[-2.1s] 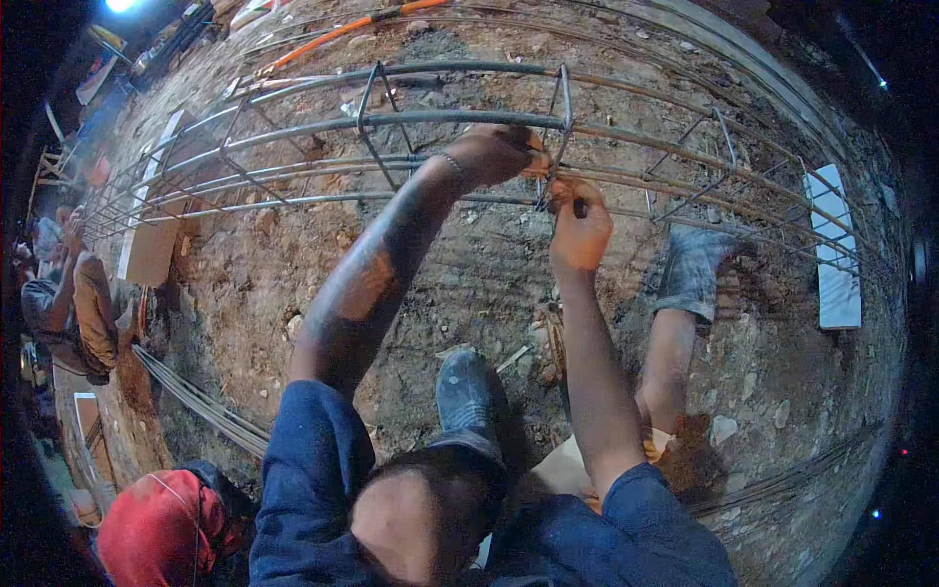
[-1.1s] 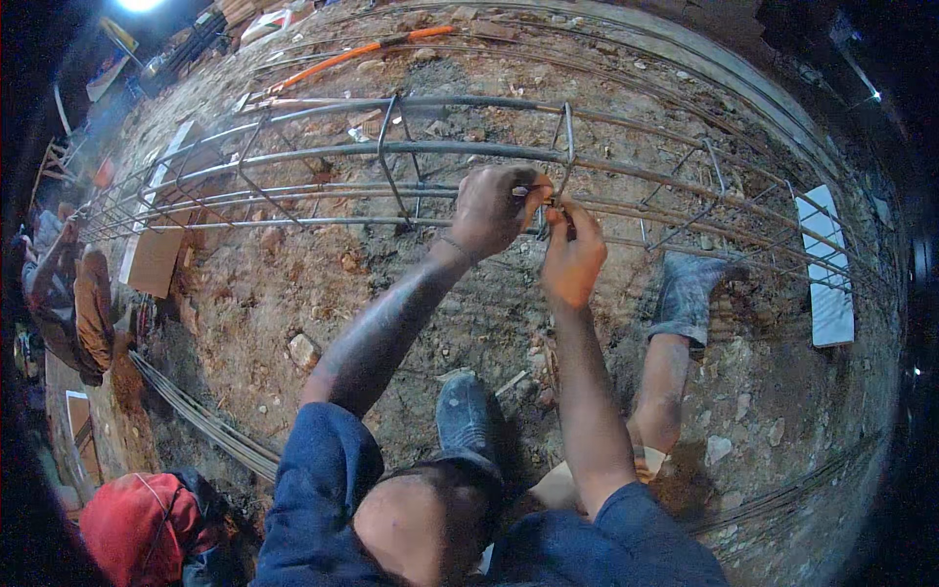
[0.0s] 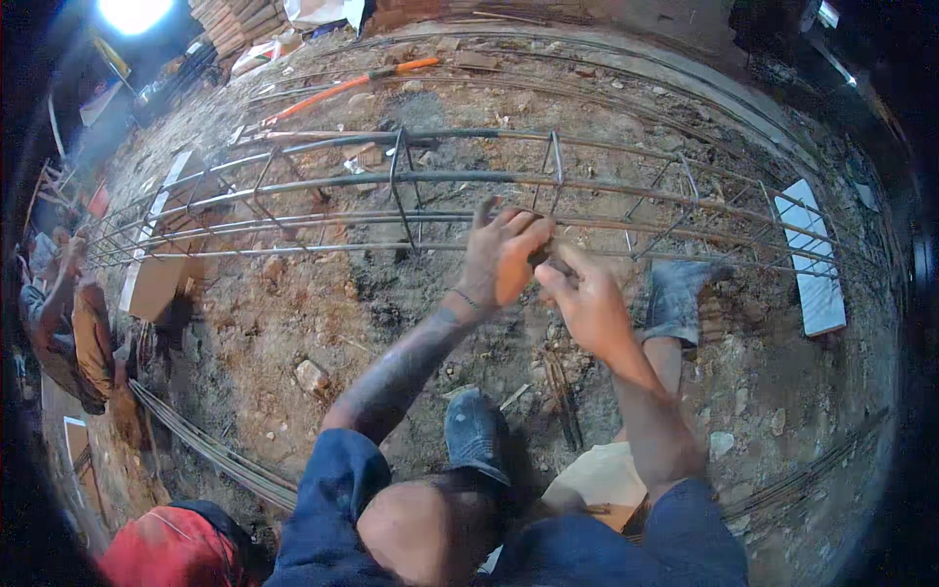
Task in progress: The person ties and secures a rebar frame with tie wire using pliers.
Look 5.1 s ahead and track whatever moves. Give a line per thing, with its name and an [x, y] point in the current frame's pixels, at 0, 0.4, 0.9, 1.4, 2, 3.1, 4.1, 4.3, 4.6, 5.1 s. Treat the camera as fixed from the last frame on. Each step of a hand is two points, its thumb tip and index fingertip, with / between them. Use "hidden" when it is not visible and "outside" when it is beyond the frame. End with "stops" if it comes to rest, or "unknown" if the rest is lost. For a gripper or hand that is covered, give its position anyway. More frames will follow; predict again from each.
long-handled steel pliers: [560, 393] [560, 393] [560, 393] [560, 393] [560, 393] [554, 370] [545, 315] [535, 311] [545, 310] [556, 301]
thin tie wire: [546, 244] [554, 238] [542, 222] [550, 223] [528, 255] [522, 263] [532, 254] [529, 253] [533, 252] [539, 248]
left hand: [553, 259]/[548, 220] [542, 231]/[542, 222] [533, 239]/[536, 225] [525, 250]/[536, 233] [525, 264]/[529, 262] [517, 268]/[525, 267] [521, 269]/[530, 264] [519, 268]/[526, 259] [522, 271]/[528, 265] [601, 257]/[580, 265]
right hand: [541, 275]/[547, 269] [567, 258]/[565, 253] [555, 225]/[542, 231] [557, 225]/[553, 234] [575, 267]/[576, 276] [542, 388]/[563, 381] [573, 328]/[572, 324] [568, 323]/[566, 322] [569, 324]/[575, 325] [567, 343]/[591, 310]

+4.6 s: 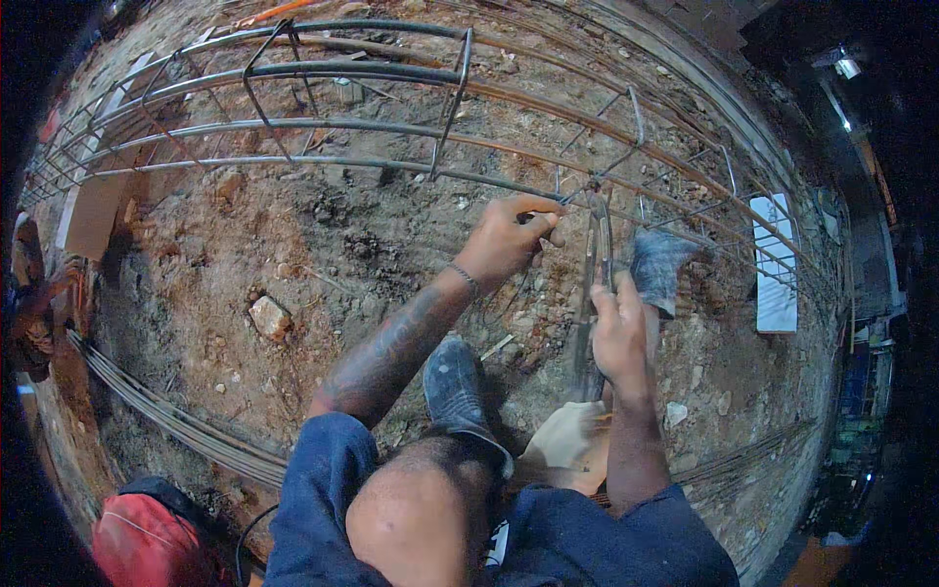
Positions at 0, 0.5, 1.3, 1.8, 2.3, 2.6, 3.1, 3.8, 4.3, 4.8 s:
long-handled steel pliers: [599, 271] [605, 263] [636, 262] [626, 274] [644, 242] [635, 244] [554, 247] [602, 274] [607, 277] [593, 284]
thin tie wire: [566, 203] [562, 197] [555, 182] [555, 187] [548, 182] [541, 179] [550, 174] [562, 175] [565, 183] [567, 187]
left hand: [554, 220]/[554, 214] [636, 224]/[604, 225] [643, 222]/[633, 243] [616, 208]/[622, 244] [627, 192]/[636, 223] [622, 202]/[613, 218] [563, 241]/[566, 245] [600, 208]/[599, 236] [610, 242]/[611, 261] [609, 230]/[603, 257]
right hand: [599, 286]/[599, 286] [585, 304]/[611, 273] [641, 322]/[645, 317] [607, 329]/[614, 324] [647, 292]/[651, 266] [639, 306]/[649, 274] [504, 289]/[503, 298] [556, 322]/[549, 346] [552, 328]/[544, 343] [542, 328]/[542, 342]

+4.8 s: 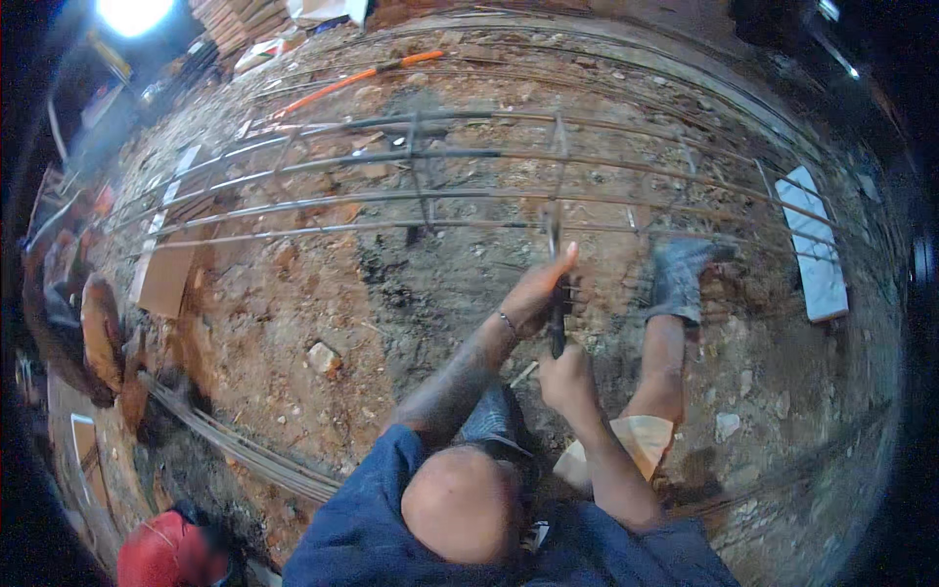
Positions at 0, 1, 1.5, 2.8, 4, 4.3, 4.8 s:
long-handled steel pliers: [556, 291] [545, 282] [555, 295] [562, 364] [570, 365] stops
thin tie wire: [553, 216] [530, 215] [545, 213] [635, 229] stops
thin tie wire: hidden hidden hidden hidden [610, 284] [618, 289] [571, 299]
left hand: [576, 242]/[583, 269] [576, 238]/[564, 254] [558, 217]/[566, 248] [502, 294]/[496, 290] [529, 277]/[526, 259] [530, 314]/[534, 311] [565, 369]/[555, 398]
right hand: [537, 342]/[544, 358] [548, 340]/[561, 336] [542, 363]/[589, 327] [579, 397]/[569, 403] [628, 280]/[622, 281] [640, 282]/[636, 283] [591, 268]/[582, 268]

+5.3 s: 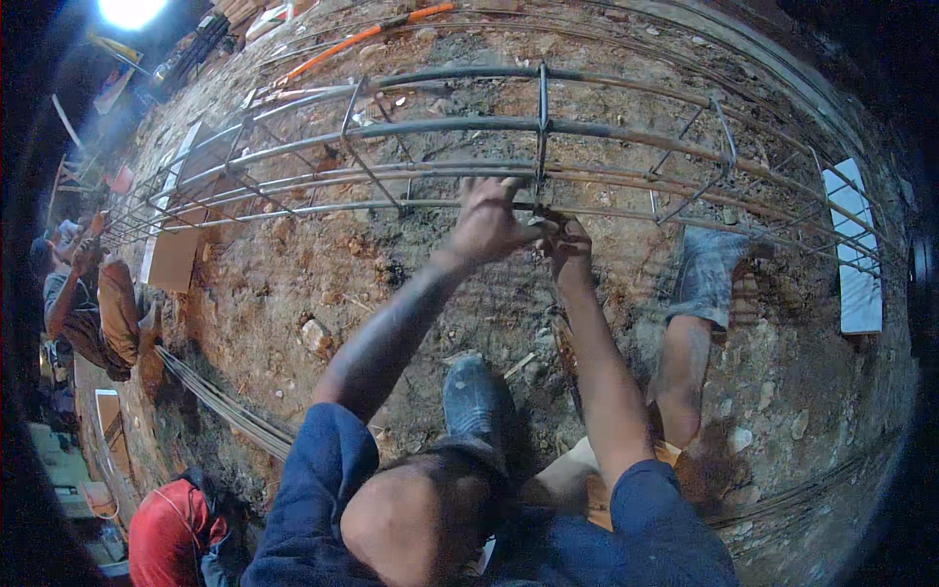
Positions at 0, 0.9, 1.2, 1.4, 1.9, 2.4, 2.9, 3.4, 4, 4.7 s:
thin tie wire: [540, 217] [574, 207] [573, 201] [571, 200] [566, 198] [562, 195] [558, 196] [541, 211] [533, 221] [528, 218]
left hand: [547, 225]/[526, 181] [566, 205]/[549, 195] [569, 216]/[555, 197] [580, 227]/[559, 208] [568, 217]/[553, 205] [564, 206]/[547, 187] [549, 215]/[534, 201] [520, 221]/[522, 216] [522, 234]/[515, 228] [503, 227]/[501, 218]
right hand: [555, 225]/[547, 214] [563, 218]/[557, 216] [565, 209]/[560, 204] [575, 213]/[569, 207] [585, 191]/[576, 185] [585, 200]/[573, 192] [573, 210]/[574, 198] [558, 220]/[556, 207] [558, 217]/[557, 215] [535, 223]/[547, 209]

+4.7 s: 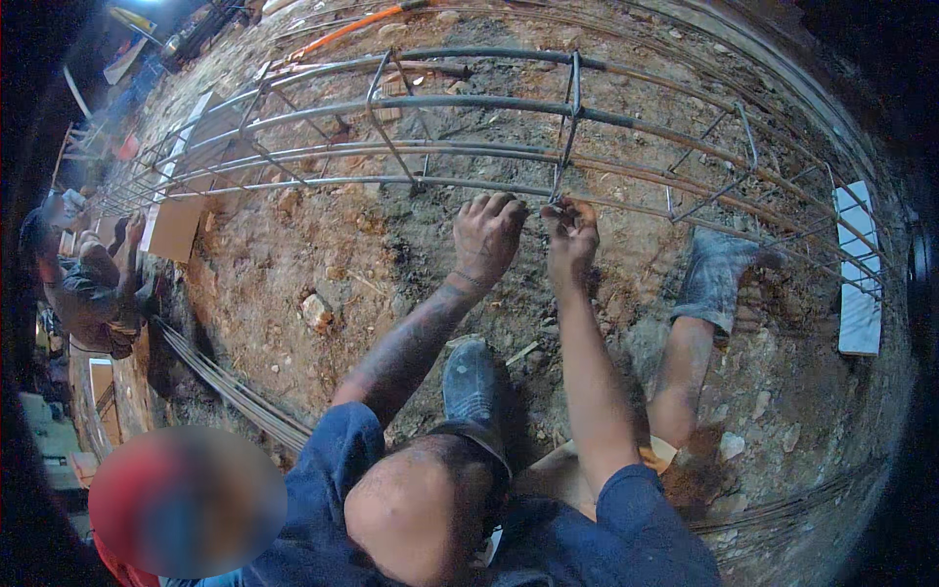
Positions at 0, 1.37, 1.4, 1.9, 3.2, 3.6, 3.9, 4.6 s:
left hand: [520, 213]/[519, 204] [540, 192]/[538, 180] [542, 196]/[542, 183] [539, 230]/[546, 216] [542, 225]/[551, 211] [507, 214]/[518, 196] [547, 232]/[547, 219] [539, 243]/[524, 223]
right hand: [552, 212]/[565, 199] [551, 213]/[560, 208] [553, 214]/[561, 208] [560, 235]/[568, 221] [566, 205]/[553, 202] [556, 207]/[567, 212] [552, 208]/[572, 210] [575, 363]/[584, 355]

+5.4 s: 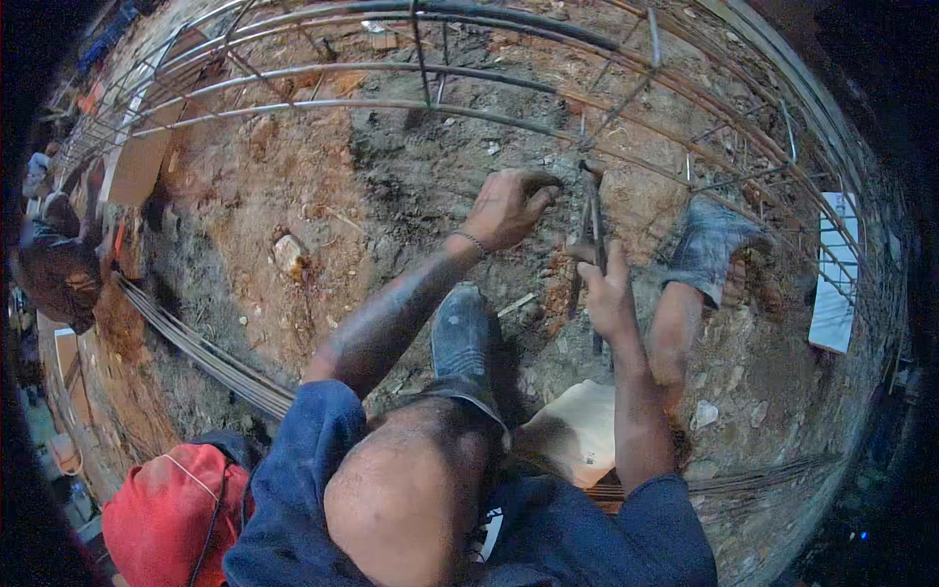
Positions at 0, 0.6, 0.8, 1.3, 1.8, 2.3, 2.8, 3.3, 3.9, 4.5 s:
long-handled steel pliers: [590, 247] [595, 249] [593, 241] [581, 241] [579, 237] [568, 250] [582, 249] [614, 231] [638, 212] [589, 247]
left hand: [553, 191]/[551, 181] [556, 191]/[553, 183] [555, 189]/[553, 183] [555, 189]/[551, 182] [616, 213]/[582, 210] [608, 168]/[604, 202] [598, 173]/[607, 204] [632, 177]/[609, 205] [636, 165]/[630, 191] [600, 169]/[595, 205]
right hand: [586, 262]/[586, 250] [623, 253]/[612, 241] [616, 248]/[608, 232] [595, 259]/[596, 252] [567, 259]/[588, 235] [556, 280]/[547, 291] [579, 289]/[566, 293] [618, 291]/[632, 277] [661, 252]/[661, 233] [564, 281]/[562, 304]

